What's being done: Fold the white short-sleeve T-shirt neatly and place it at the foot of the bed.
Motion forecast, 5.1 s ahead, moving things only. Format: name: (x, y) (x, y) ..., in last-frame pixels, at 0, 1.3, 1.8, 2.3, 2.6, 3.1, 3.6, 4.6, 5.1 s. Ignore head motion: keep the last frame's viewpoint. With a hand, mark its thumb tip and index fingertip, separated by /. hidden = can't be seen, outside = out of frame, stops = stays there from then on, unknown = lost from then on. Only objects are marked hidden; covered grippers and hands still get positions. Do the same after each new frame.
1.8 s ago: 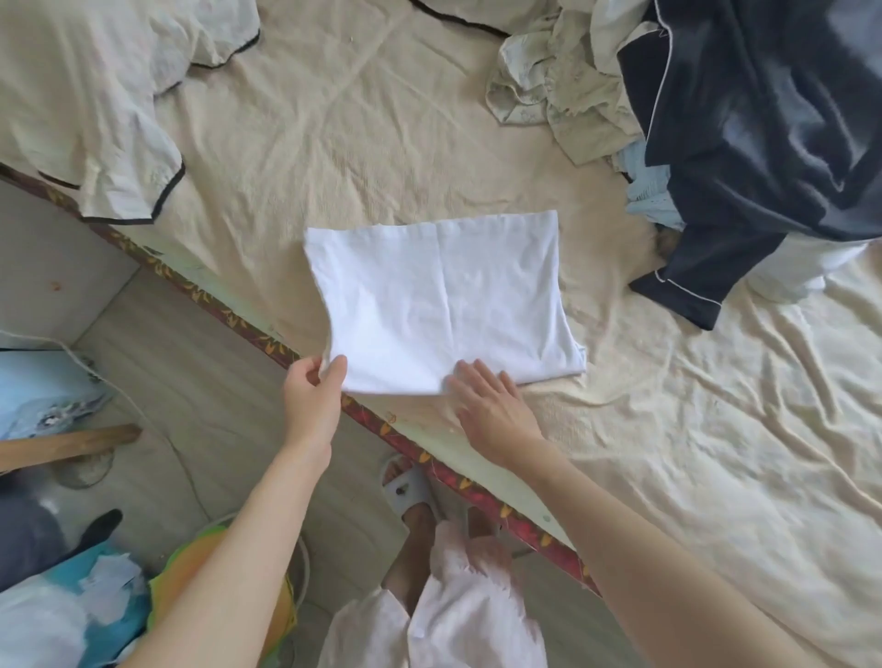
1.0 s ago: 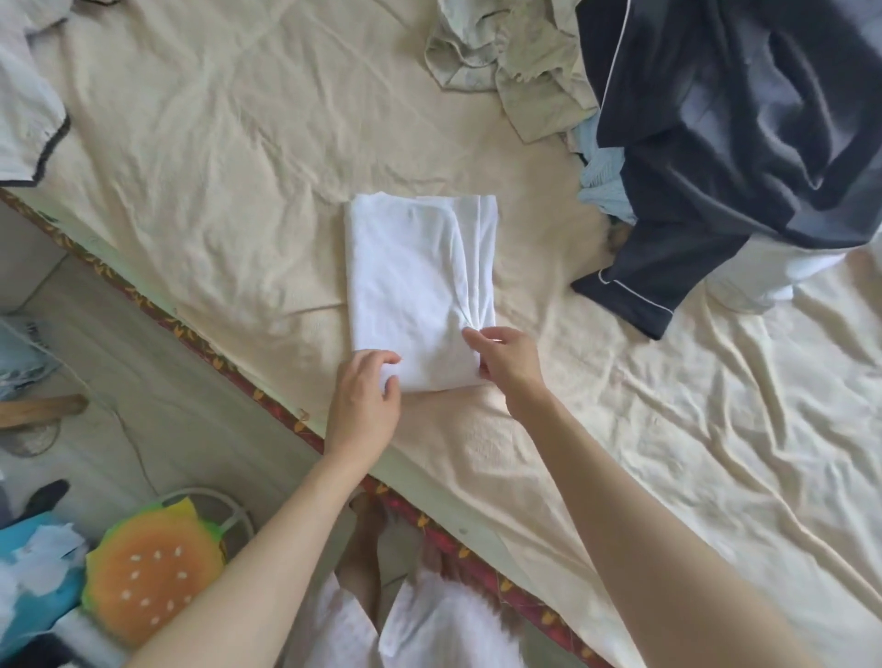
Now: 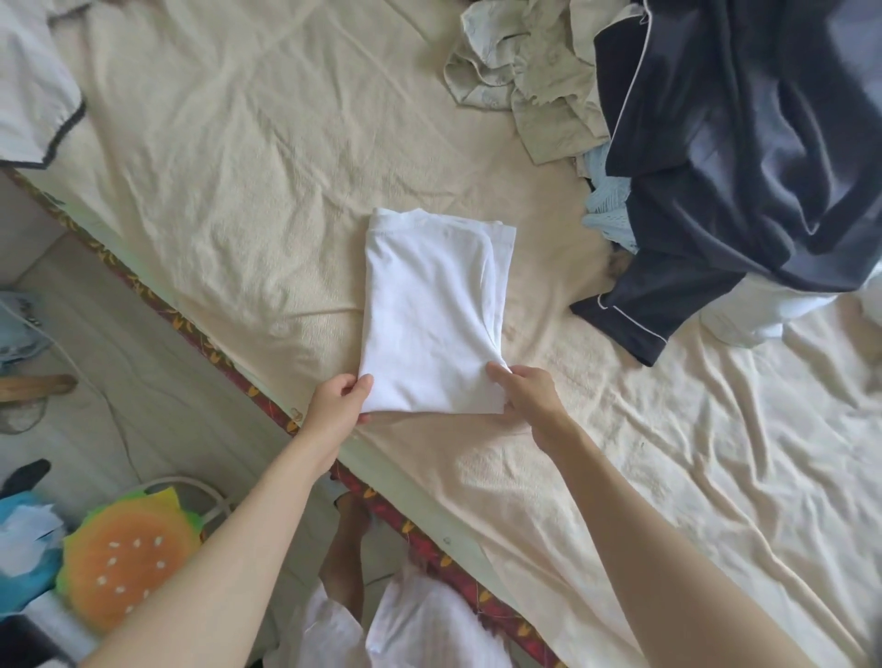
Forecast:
white T-shirt: (436, 314) (435, 315) (434, 316) (442, 404) (529, 577) outside outside outside outside
left hand: (368, 376)/(373, 398) (416, 322)/(415, 281) (384, 313)/(361, 290) (372, 404)/(377, 377) (435, 523)/(447, 476) outside outside outside outside
right hand: (489, 369)/(496, 386) (459, 324)/(458, 287) (474, 317)/(494, 288) (506, 411)/(514, 370) (623, 617)/(660, 584) outside outside outside outside

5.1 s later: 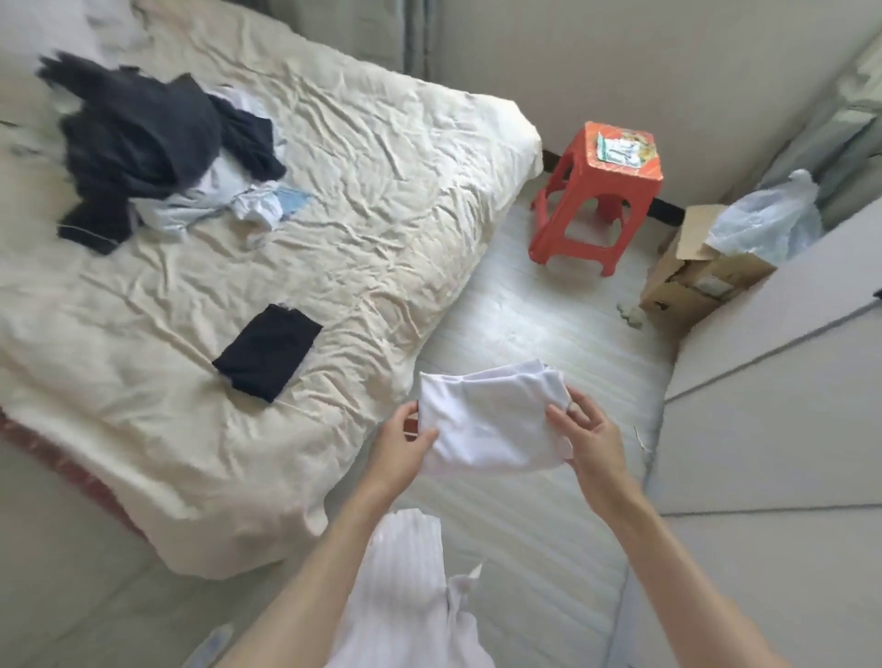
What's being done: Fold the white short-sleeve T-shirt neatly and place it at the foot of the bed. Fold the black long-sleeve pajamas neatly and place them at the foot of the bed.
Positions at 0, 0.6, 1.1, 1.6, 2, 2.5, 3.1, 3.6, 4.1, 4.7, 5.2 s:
white T-shirt: (493, 419) (396, 284) (350, 244) (344, 269) stops
left hand: (434, 426)/(429, 407) (362, 315)/(349, 311) (327, 267)/(317, 266) (326, 288)/(311, 293) (291, 278)/(260, 277) (170, 479)/(95, 499) outside outside outside outside outside
right hand: (545, 408)/(547, 383) (421, 248)/(413, 238) (368, 220)/(357, 212) (358, 244)/(356, 242) (304, 243)/(284, 231) (148, 426)/(86, 418) outside outside outside outside outside

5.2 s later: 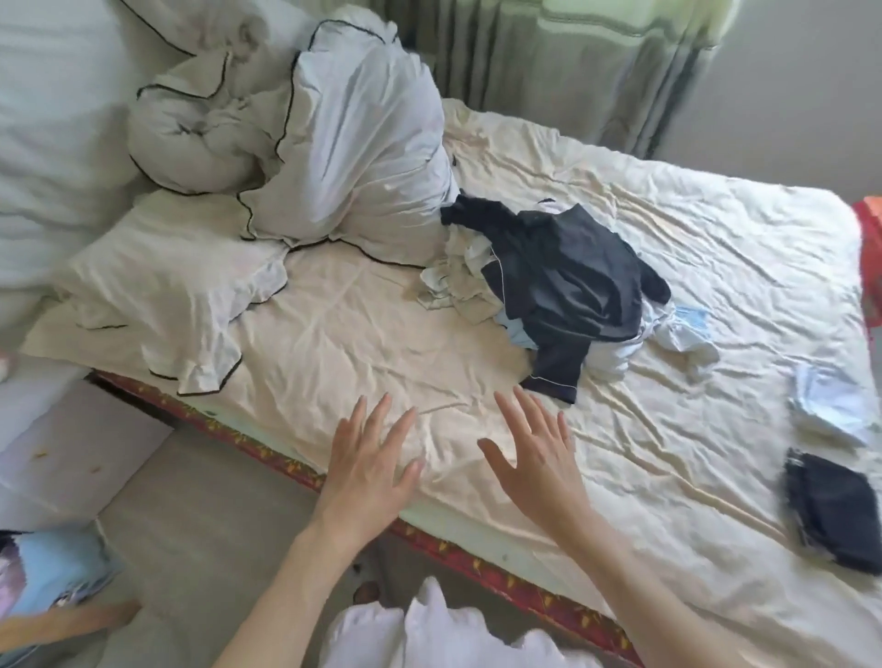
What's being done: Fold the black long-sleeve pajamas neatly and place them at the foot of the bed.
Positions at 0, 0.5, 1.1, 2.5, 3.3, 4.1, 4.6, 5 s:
black pajama shirt with white piping: (572, 280) (572, 280) (570, 272) (451, 154) (289, 194) (292, 235) (304, 263) (311, 232)
left hand: (421, 451)/(412, 398) (433, 338)/(437, 307) (470, 304)/(478, 285) outside (55, 8)/(100, 19) (100, 120)/(134, 124) (110, 139)/(127, 137) (125, 70)/(101, 53)
right hand: (480, 436)/(497, 387) (499, 335)/(519, 312) (500, 302)/(517, 298) (521, 26)/(507, 27) (353, 33)/(345, 24) (354, 52)/(350, 74) (373, 156)/(347, 134) (374, 13)/(384, 19)

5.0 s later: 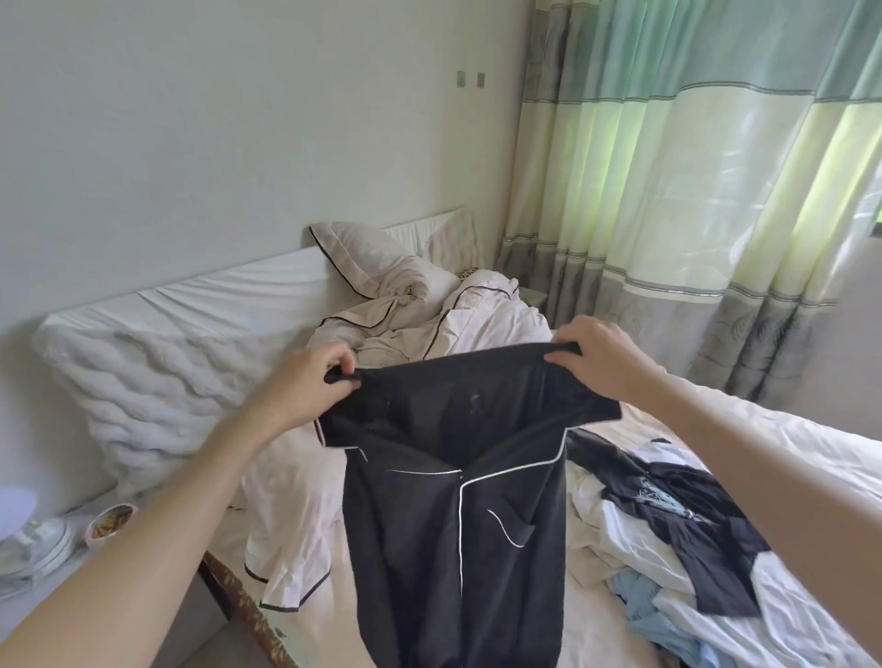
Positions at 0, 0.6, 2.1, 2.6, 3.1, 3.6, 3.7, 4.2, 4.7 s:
black pajama shirt with white piping: (459, 516) (465, 476) (515, 498) (518, 522) (525, 555) outside outside outside (494, 599)
left hand: (357, 381)/(349, 375) (372, 297)/(374, 302) (398, 345)/(408, 356) (398, 342)/(409, 357) (398, 370)/(399, 392) (379, 468)/(385, 497) (380, 476)/(388, 506) (389, 380)/(391, 411) (413, 431)/(412, 439)
right hand: (544, 350)/(549, 350) (566, 296)/(570, 307) (580, 313)/(583, 333) (605, 353)/(576, 359) (613, 385)/(617, 396) (750, 496)/(753, 518) (836, 516)/(838, 545) (811, 434)/(828, 434) (527, 435)/(538, 437)

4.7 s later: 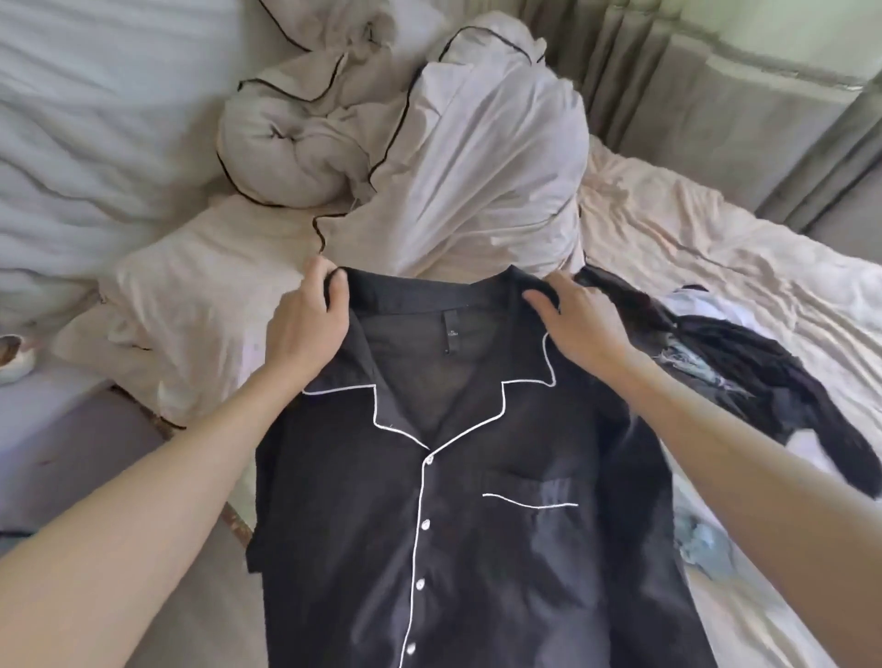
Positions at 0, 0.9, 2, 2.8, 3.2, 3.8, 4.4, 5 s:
black pajama shirt with white piping: (448, 516) (429, 503) (421, 516) (407, 487) (396, 466) (391, 462) (404, 497) (426, 522)
left hand: (335, 267)/(334, 280) (309, 394)/(316, 386) (277, 457)/(282, 463) (256, 382)/(259, 388) (232, 370)/(234, 377) (248, 403)/(230, 387) (395, 608)/(391, 554) outside/(480, 617)
right hand: (531, 283)/(547, 286) (451, 400)/(454, 380) (382, 473)/(396, 442) (371, 351)/(389, 359) (395, 340)/(391, 341) (395, 387)/(399, 375) outside/(509, 620) outside

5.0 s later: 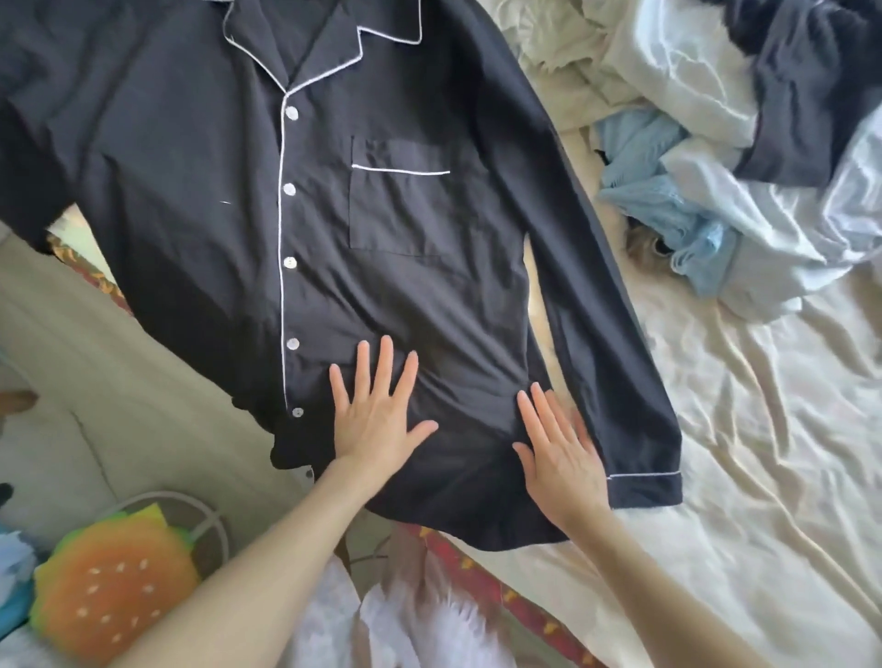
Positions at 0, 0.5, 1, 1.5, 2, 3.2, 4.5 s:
black pajama shirt with white piping: (331, 234) (340, 241) (352, 244) (376, 264) (373, 272) (336, 273) (340, 266)
left hand: (435, 412)/(410, 343) (446, 480)/(446, 433) (465, 507)/(469, 451) (541, 522)/(562, 468) (423, 523)/(429, 471) (174, 405)/(170, 393) (349, 396)/(354, 340)
right hand: (516, 444)/(522, 392) (505, 457)/(520, 450) (510, 472)/(513, 468) (638, 426)/(649, 460) (649, 461)/(654, 452) (379, 410)/(400, 361) (542, 385)/(560, 351)

